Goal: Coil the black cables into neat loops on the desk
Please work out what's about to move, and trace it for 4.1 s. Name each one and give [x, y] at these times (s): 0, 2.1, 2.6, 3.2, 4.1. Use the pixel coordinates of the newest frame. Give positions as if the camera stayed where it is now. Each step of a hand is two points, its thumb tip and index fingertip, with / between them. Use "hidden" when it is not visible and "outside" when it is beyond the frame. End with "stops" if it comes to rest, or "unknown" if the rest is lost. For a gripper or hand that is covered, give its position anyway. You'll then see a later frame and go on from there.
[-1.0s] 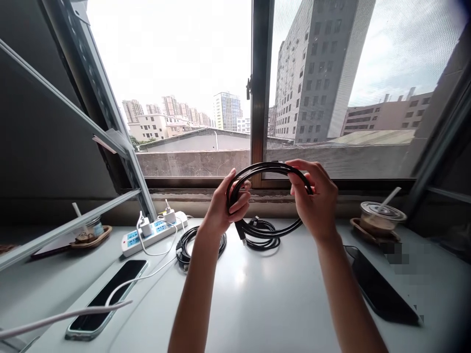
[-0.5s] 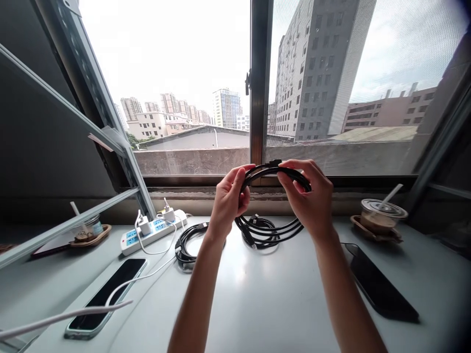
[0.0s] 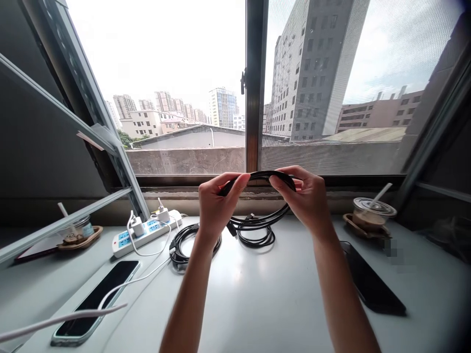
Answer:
black HDMI cable: [258, 199] [283, 185] [258, 206] [257, 222] [257, 232]
left hand: [250, 176]/[250, 181] [257, 192]/[256, 184] [241, 193]/[243, 181] [243, 219]/[239, 215] [222, 211]/[219, 220]

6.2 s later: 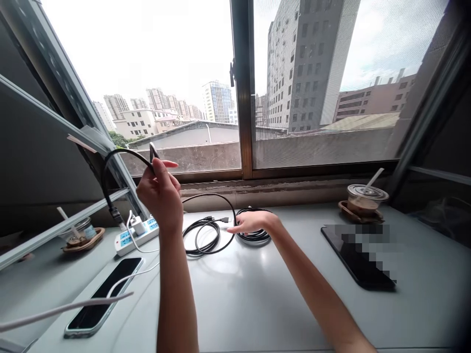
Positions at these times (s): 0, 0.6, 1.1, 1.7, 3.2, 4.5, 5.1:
black HDMI cable: [173, 194] [176, 181] [217, 175] hidden hidden [232, 170] [217, 186]
left hand: [157, 160]/[178, 168] [118, 165]/[153, 171] [149, 159]/[175, 187] [269, 192]/[268, 213] [227, 172]/[222, 201] [226, 165]/[239, 181] [255, 190]/[242, 187]
right hand: [227, 237]/[240, 235] [240, 176]/[230, 183] [276, 158]/[266, 143] [252, 171]/[255, 153] [271, 172]/[259, 181] [276, 161]/[276, 155] [285, 170]/[283, 161]

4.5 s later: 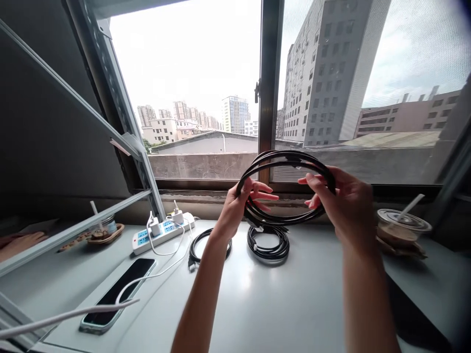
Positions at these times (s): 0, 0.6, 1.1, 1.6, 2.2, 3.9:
black HDMI cable: [286, 187] [289, 198] [251, 197] [255, 204] [257, 197] [259, 196]
left hand: [254, 177]/[263, 194] [285, 205]/[271, 200] unknown
right hand: [304, 177]/[304, 170] [316, 187]/[312, 178] [269, 199]/[282, 213] [273, 192]/[287, 219] [283, 196]/[280, 163] [283, 181]/[279, 163]

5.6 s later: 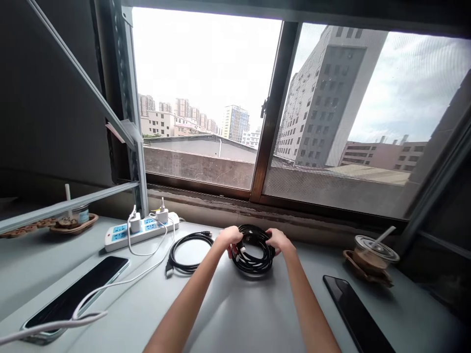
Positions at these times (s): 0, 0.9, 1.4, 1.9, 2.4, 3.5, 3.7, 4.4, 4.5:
black HDMI cable: [190, 252] [190, 252] [199, 254] [200, 255] [200, 255] [226, 203] [232, 198] [271, 207] [274, 208]
left hand: [241, 240]/[240, 249] [216, 250]/[205, 249] [226, 251]/[221, 254] [229, 236]/[223, 249] [230, 251]/[223, 255] [208, 170]/[218, 181] [212, 170]/[222, 182] [184, 167]/[206, 182] [191, 168]/[213, 184]
right hand: [263, 237]/[265, 236] [313, 210]/[305, 206] [352, 212]/[342, 206] [325, 202]/[319, 202] [368, 214]/[359, 213] [243, 245]/[246, 251] [249, 218]/[234, 211] [387, 194]/[376, 224] [394, 195]/[384, 229]

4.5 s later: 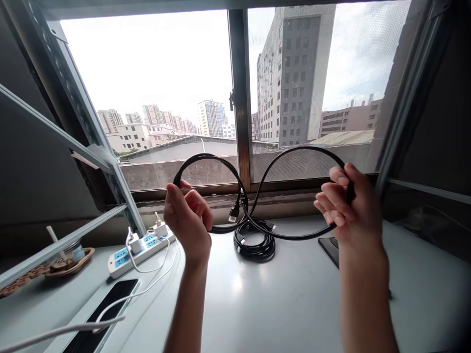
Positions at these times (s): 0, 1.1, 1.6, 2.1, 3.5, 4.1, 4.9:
black HDMI cable: [252, 196] [275, 200] [261, 197] [268, 212] [280, 200] [273, 205] [268, 228]
left hand: [168, 181]/[194, 190] [195, 181]/[207, 195] [187, 174]/[192, 193] [224, 197]/[215, 219] [203, 179]/[198, 202] [208, 192]/[192, 217] [250, 196]/[240, 219]
right hand: [342, 161]/[341, 190] [402, 171]/[370, 204] [346, 159]/[341, 181] [349, 170]/[325, 194] [448, 163]/[436, 181] [377, 170]/[369, 177] [255, 205]/[253, 188]

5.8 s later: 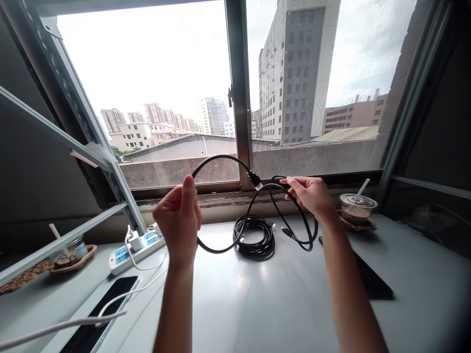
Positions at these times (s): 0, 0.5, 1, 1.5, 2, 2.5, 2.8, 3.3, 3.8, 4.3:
black HDMI cable: [256, 203] [244, 205] [266, 195] [251, 186] [239, 204] [236, 220] [235, 216] [260, 211] [256, 220] [249, 223]
left hand: [193, 178]/[195, 211] [131, 189]/[140, 202] [230, 191]/[213, 190] [192, 186]/[173, 189] [217, 182]/[199, 183] [238, 183]/[231, 191] [239, 185]/[235, 184] [246, 192]/[225, 173] [253, 199]/[242, 186] [236, 192]/[230, 201]
right hand: [287, 178]/[282, 186] [353, 158]/[334, 151] [348, 167]/[318, 148] [388, 161]/[373, 140] [283, 177]/[276, 169] [240, 227]/[235, 190] [250, 200]/[242, 189] [261, 188]/[256, 182] [259, 190]/[256, 183] [254, 197]/[248, 185]

